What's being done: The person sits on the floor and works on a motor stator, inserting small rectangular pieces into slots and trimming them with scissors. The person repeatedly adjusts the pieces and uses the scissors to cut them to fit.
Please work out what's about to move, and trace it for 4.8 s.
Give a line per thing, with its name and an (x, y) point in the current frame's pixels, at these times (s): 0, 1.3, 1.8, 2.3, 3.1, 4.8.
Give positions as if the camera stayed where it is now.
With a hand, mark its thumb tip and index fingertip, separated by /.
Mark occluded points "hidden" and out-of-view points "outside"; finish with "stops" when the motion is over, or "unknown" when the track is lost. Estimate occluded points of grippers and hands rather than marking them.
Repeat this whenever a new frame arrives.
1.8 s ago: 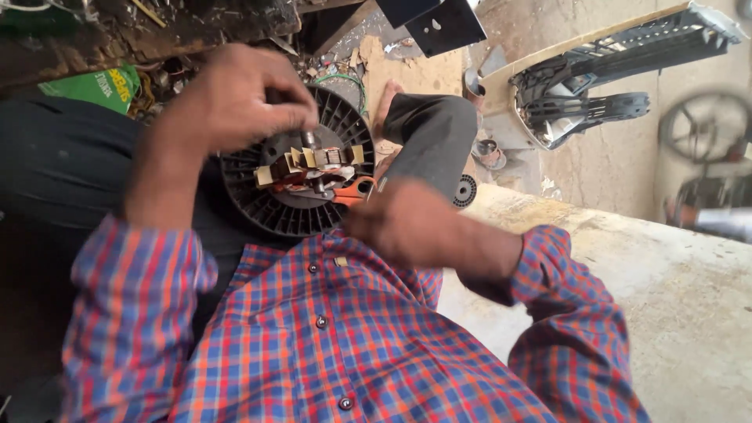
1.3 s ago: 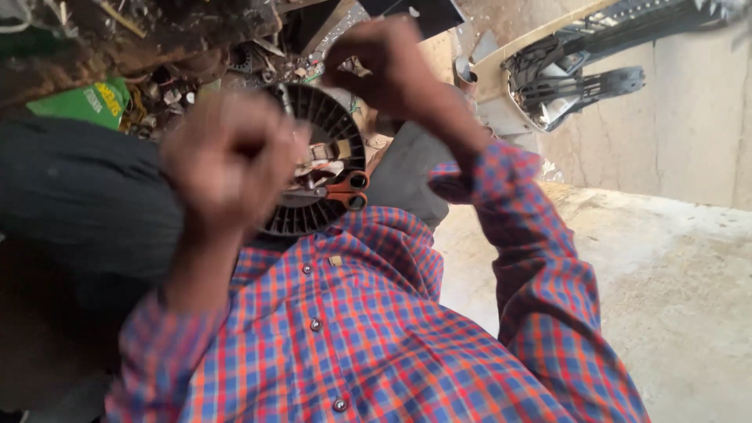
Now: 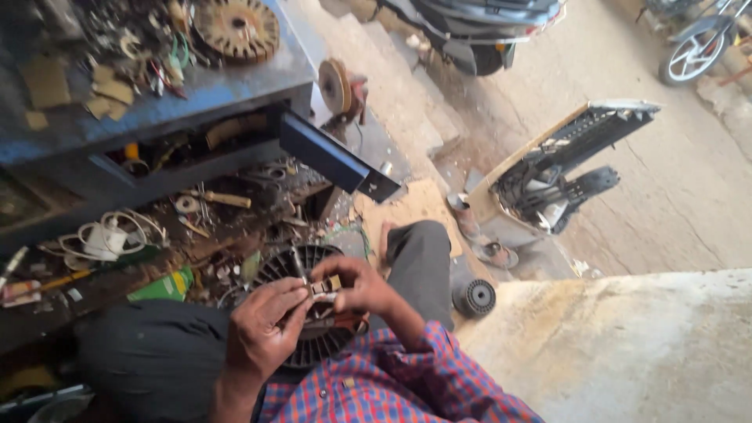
left hand: (307, 301)/(301, 290) (308, 293)/(310, 278) (322, 299)/(320, 278) (314, 265)/(308, 237) (325, 323)/(321, 326) (305, 332)/(297, 335)
right hand: (324, 296)/(314, 271) (317, 270)/(305, 270) (316, 278)/(304, 281) (314, 265)/(310, 266) (339, 277)/(331, 276) (331, 221)/(330, 219)

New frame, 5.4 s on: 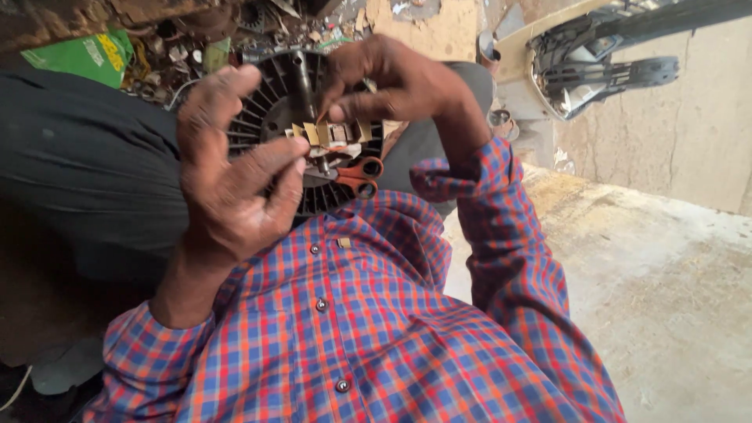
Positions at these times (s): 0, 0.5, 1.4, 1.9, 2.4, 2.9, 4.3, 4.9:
left hand: (304, 157)/(302, 149) (340, 97)/(339, 90) (339, 178)/(319, 170) (348, 83)/(340, 69) (349, 92)/(335, 70) (270, 167)/(257, 176) (201, 290)/(207, 251) (215, 252)/(243, 235)
right hand: (335, 112)/(326, 109) (374, 94)/(376, 80) (361, 169)/(348, 160) (383, 188)/(364, 179) (395, 89)/(396, 74) (348, 56)/(346, 46) (329, 19)/(343, 20) (328, 6)/(346, 6)

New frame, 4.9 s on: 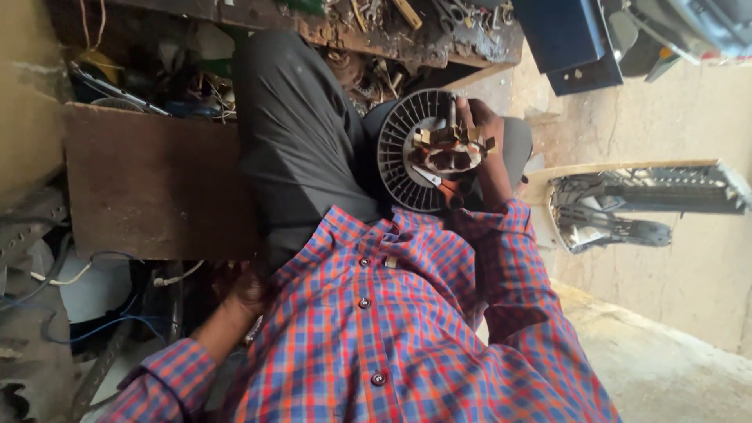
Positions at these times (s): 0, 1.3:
left hand: (275, 237)/(297, 235) (172, 281)/(180, 247)

